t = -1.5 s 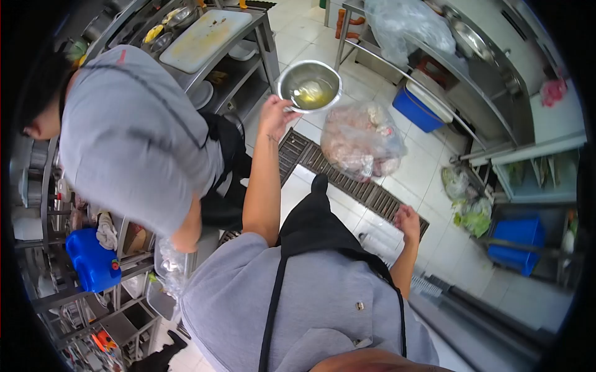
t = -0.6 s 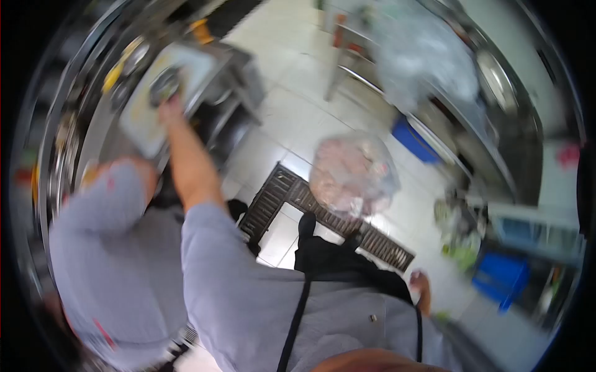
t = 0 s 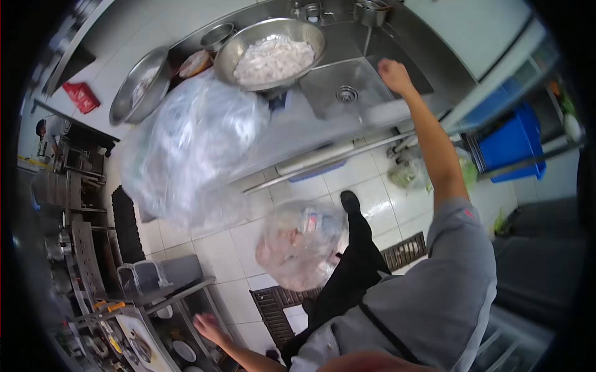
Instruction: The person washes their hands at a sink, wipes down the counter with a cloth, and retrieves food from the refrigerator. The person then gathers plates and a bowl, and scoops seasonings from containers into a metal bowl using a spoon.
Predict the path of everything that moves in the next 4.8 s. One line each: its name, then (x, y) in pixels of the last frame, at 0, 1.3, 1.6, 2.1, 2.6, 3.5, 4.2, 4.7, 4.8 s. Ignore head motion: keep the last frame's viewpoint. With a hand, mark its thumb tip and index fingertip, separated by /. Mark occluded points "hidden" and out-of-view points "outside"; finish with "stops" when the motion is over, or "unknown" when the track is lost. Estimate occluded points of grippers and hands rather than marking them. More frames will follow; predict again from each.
left hand: (197, 315)/(201, 314) (320, 32)/(321, 29) (320, 21)/(332, 22) (311, 25)/(321, 23) (343, 37)/(345, 39) (408, 305)/(402, 311) outside outside outside
right hand: (380, 69)/(379, 67) (325, 28)/(318, 30) (321, 22)/(318, 24) (316, 26)/(319, 27) (325, 24)/(326, 25) (339, 95)/(331, 88) (262, 310)/(259, 309) outside outside

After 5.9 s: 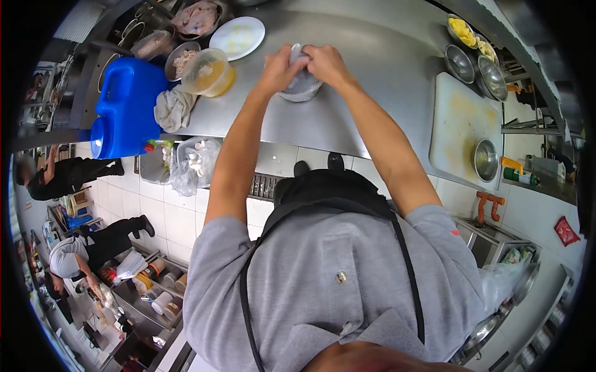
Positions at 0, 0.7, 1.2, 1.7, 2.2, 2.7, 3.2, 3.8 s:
plastic tub of dark sauce: (300, 82) (300, 82) (300, 82) (315, 79) (321, 98) (374, 40) (408, 3) (410, 4)
clear plastic bag with sauce stains: (299, 67) (299, 76) (304, 80) (291, 55) (285, 115) (288, 120) (240, 170) (191, 158)
left hand: (304, 55)/(295, 50) (265, 87)/(262, 83) (266, 98)/(265, 88) (285, 54)/(283, 51) (281, 105)/(276, 111) (253, 124)/(253, 130) (211, 191)/(214, 190) (174, 172)/(175, 175)
right hand: (309, 58)/(304, 51) (341, 75)/(335, 68) (353, 69)/(347, 64) (330, 81)/(344, 84) (345, 94)/(351, 97) (397, 44)/(393, 45) (398, 20)/(400, 12) (312, 75)/(323, 53)

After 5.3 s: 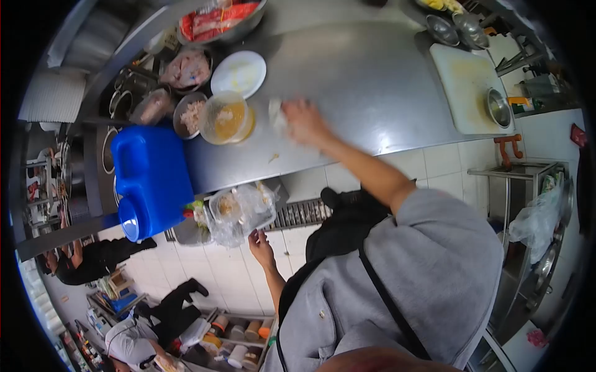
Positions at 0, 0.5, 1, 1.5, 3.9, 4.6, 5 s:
gray cleaning cloth: (281, 116) (213, 170) (250, 169) hidden hidden hidden hidden
left hand: (261, 229)/(257, 227) (245, 179)/(219, 172) (237, 144)/(214, 134) unknown
right hand: (289, 124)/(287, 106) (232, 174)/(224, 161) (455, 130)/(454, 127) (488, 149)/(486, 141) outside outside outside

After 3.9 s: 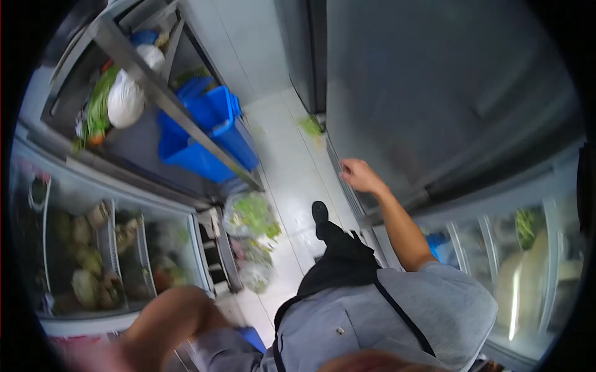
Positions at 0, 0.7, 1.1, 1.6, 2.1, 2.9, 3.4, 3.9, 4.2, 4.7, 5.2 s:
refrigerator door: (300, 51) (282, 1) outside outside outside outside outside outside outside outside outside
portion of orange-pink meat: hidden hidden hidden hidden hidden hidden outside outside outside (256, 3) (221, 24)
small clear plastic food bag: hidden hidden hidden hidden hidden hidden hidden hidden outside (254, 3) (219, 22)
left hand: (82, 361)/(51, 313) (235, 57)/(236, 58) outside outside outside outside outside outside outside outside (221, 20)/(232, 17)
right hand: (334, 154)/(334, 143) (300, 6)/(309, 2) (293, 11)/(294, 10) (284, 10)/(287, 8) outside outside outside outside outside outside (298, 61)/(299, 62)

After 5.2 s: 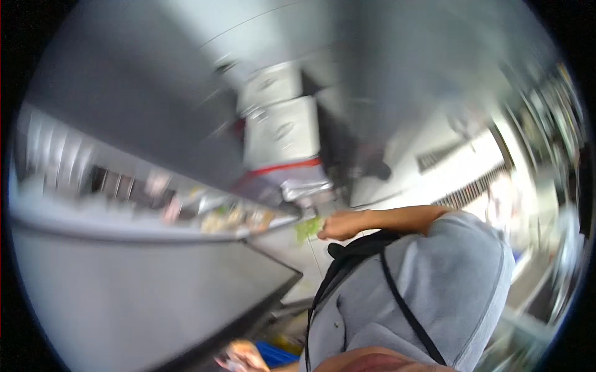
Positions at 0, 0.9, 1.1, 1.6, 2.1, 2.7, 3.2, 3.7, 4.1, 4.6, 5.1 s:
portion of orange-pink meat: (240, 353) (502, 155) (530, 150) (539, 137) (544, 112) (563, 109) (557, 98) (537, 73) (523, 62) (517, 56) (523, 52)
small clear plastic food bag: (237, 357) (501, 153) (530, 148) (540, 137) (545, 112) (564, 109) (557, 98) (535, 73) (522, 64) (516, 57) (522, 52)
small steel bowl: hidden hidden hidden (566, 120) (566, 120) (566, 120) (566, 119) (548, 86) (521, 50) (515, 36) (522, 50)
left hand: (231, 353)/(222, 336) (501, 150)/(503, 150) (529, 142)/(528, 146) (541, 136)/(538, 136) (545, 112)/(544, 111) (564, 104)/(565, 109) (557, 93)/(558, 99) (533, 68)/(534, 71) (519, 59)/(518, 60) (513, 51)/(513, 53) (520, 47)/(520, 48)
right hand: (331, 234)/(328, 233) (510, 159)/(507, 154) (533, 149)/(531, 147) (541, 136)/(541, 136) (546, 113)/(547, 114) (566, 112)/(566, 111) (566, 122)/(566, 125) (552, 90)/(552, 89) (525, 53)/(525, 51) (519, 39)/(518, 38) (526, 54)/(526, 53)

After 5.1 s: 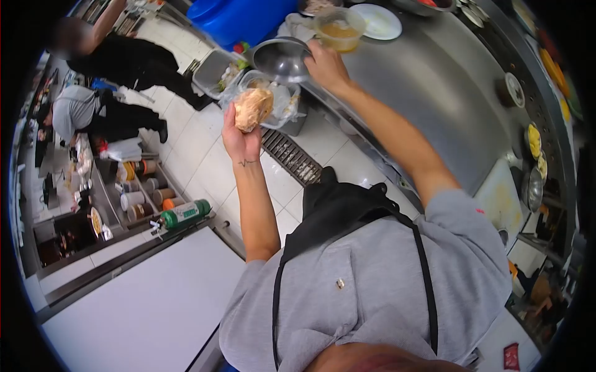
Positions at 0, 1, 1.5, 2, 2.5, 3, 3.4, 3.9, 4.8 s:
portion of orange-pink meat: (252, 108) (463, 136) (489, 92) stops
small clear plastic food bag: (252, 108) (494, 120) (303, 115) (251, 93) hidden hidden hidden hidden hidden
small steel bowl: (281, 60) (464, 133) (489, 90) stops
clean white plate: hidden hidden hidden hidden hidden hidden (441, 176) (431, 216) (441, 138)
left hand: (231, 103)/(241, 92) (500, 105)/(499, 100) (288, 115)/(297, 109) (260, 95)/(261, 99) (385, 97)/(381, 89) (427, 149)/(426, 145) (393, 130)/(395, 125) (393, 120)/(401, 115) unknown
right hand: (306, 57)/(308, 50) (472, 144)/(470, 139) (485, 102)/(482, 98) (461, 130)/(460, 128) (439, 201)/(435, 201) (420, 198)/(418, 200) (436, 186)/(433, 187) (420, 215)/(418, 219) (449, 173)/(450, 174)

